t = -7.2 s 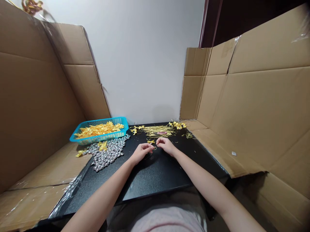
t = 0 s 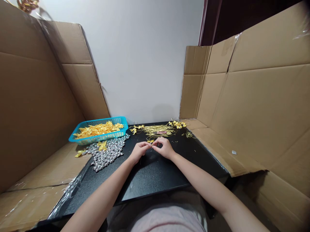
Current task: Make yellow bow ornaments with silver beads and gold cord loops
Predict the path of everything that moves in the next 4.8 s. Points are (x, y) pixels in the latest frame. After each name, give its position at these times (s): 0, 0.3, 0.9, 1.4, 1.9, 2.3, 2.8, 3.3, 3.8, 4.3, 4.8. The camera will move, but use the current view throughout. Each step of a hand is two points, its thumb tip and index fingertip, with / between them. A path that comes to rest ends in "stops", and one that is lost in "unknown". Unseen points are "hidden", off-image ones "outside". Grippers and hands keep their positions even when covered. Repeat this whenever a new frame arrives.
right hand: (151, 144)/(153, 146) (152, 144)/(153, 145) (153, 142)/(154, 142) (152, 143)/(154, 143) (153, 142)/(154, 141) (151, 146)/(150, 144) (153, 144)/(154, 143) (154, 145)/(154, 147) (155, 143)/(154, 145) (155, 140)/(156, 140) (154, 141)/(154, 140)

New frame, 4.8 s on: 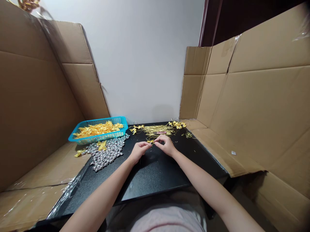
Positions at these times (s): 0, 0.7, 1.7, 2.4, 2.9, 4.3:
gold cord loop: (153, 144) (154, 144) (152, 146) (151, 145) (152, 147) (147, 142)
left hand: (151, 144)/(151, 143) (151, 145)/(151, 144) (151, 144)/(151, 144) (152, 144)/(153, 144) (152, 145)/(153, 144) (147, 134)/(147, 140)
right hand: (154, 141)/(154, 141) (155, 139)/(154, 138) (153, 141)/(152, 140) (154, 140)/(153, 139) (155, 138)/(154, 136) (157, 130)/(158, 127)

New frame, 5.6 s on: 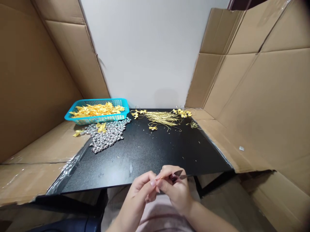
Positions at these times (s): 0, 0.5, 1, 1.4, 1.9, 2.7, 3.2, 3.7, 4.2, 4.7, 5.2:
gold cord loop: (157, 181) (155, 174) (155, 172) (159, 174) (161, 175) (130, 163) (139, 124) (137, 124) (142, 123) (150, 122) (147, 125)
pink thread snips: (176, 176) (173, 169) (169, 172) (163, 178) (163, 175) (174, 130) (167, 120) (170, 121) stops
left hand: (156, 179)/(154, 194) (158, 177)/(160, 188) (153, 173)/(155, 182) (156, 178)/(160, 189) (158, 178)/(160, 191) (132, 139)/(134, 144) (141, 105)/(143, 109) (140, 107)/(142, 110) (146, 105)/(148, 108) (146, 102)/(149, 104) (135, 111)/(138, 110)
right hand: (156, 182)/(154, 185) (154, 176)/(154, 178) (173, 168)/(159, 174) (167, 181)/(163, 197) (165, 179)/(167, 197) (173, 131)/(174, 132) (165, 119)/(166, 116) (153, 182)/(144, 172) (183, 135)/(180, 126) (150, 127)/(150, 132) (155, 130)/(156, 133)

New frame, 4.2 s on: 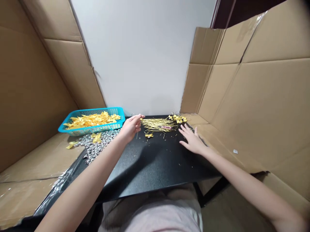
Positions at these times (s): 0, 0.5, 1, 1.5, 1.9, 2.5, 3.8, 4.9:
gold cord loop: (138, 131) (146, 130) (143, 133) (154, 135) (162, 135) (164, 132) (156, 137) (158, 139)
yellow ribbon bow: (149, 135) (149, 135) (149, 135) (149, 135) (150, 136) (150, 137) (155, 135) (157, 136)
left hand: (141, 113)/(143, 116) (141, 110)/(144, 113) (131, 119)/(133, 118) (146, 130)/(148, 129) (152, 135)/(154, 133) (151, 137)/(151, 133) (153, 133)/(154, 131) (154, 135)/(155, 134)
right hand: (179, 140)/(175, 131) (146, 135)/(146, 139) (151, 137)/(152, 140) (163, 127)/(161, 128) (170, 123)/(169, 122) (166, 125)/(164, 123) (156, 134)/(155, 134) (157, 132)/(159, 136)

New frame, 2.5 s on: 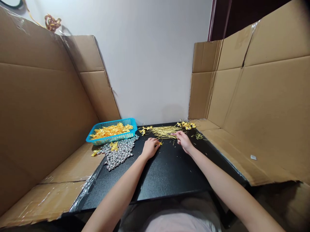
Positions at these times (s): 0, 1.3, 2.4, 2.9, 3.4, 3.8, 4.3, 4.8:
gold cord loop: (173, 139) (166, 144) (168, 146) (173, 140) (168, 131) (166, 131) (163, 133) (163, 131)
yellow ribbon bow: (160, 144) (164, 142) (166, 143) (166, 127) (161, 117) (160, 121) (157, 124) (157, 126)
left hand: (162, 144)/(162, 141) (163, 140)/(163, 139) (164, 142)/(165, 141) (169, 139)/(168, 138) (166, 131)/(164, 132) (164, 132)/(163, 133) (156, 133)/(157, 133) (157, 134)/(158, 134)
right hand: (175, 132)/(173, 131) (165, 141)/(165, 142) (167, 139)/(169, 143) (163, 134)/(166, 136) (161, 126)/(163, 129) (159, 125)/(162, 129) (163, 132)/(164, 130) (159, 133)/(157, 129)

